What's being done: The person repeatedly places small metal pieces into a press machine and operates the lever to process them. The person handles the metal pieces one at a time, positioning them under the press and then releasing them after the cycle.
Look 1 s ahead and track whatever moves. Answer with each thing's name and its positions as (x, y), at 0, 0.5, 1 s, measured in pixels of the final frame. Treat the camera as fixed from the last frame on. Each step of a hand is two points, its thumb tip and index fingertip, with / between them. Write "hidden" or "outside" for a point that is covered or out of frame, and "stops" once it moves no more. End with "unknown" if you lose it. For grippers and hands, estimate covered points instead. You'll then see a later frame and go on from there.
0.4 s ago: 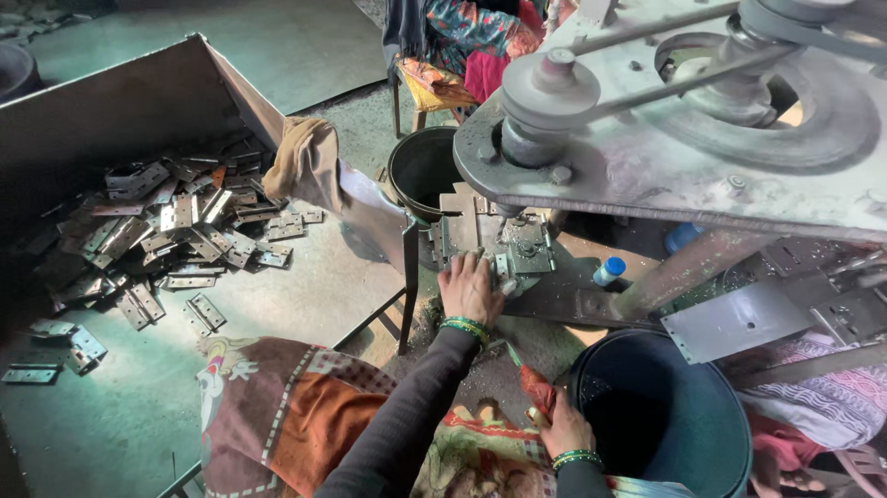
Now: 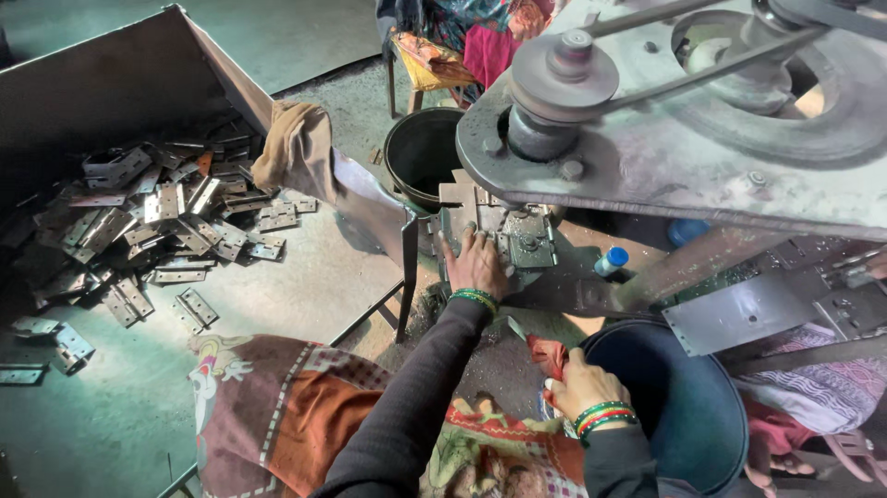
press lever with red-wrapped handle: (547, 356) (546, 385) (539, 379)
right hand: (554, 386)/(578, 373) (544, 406)/(569, 385) (542, 405)/(564, 375)

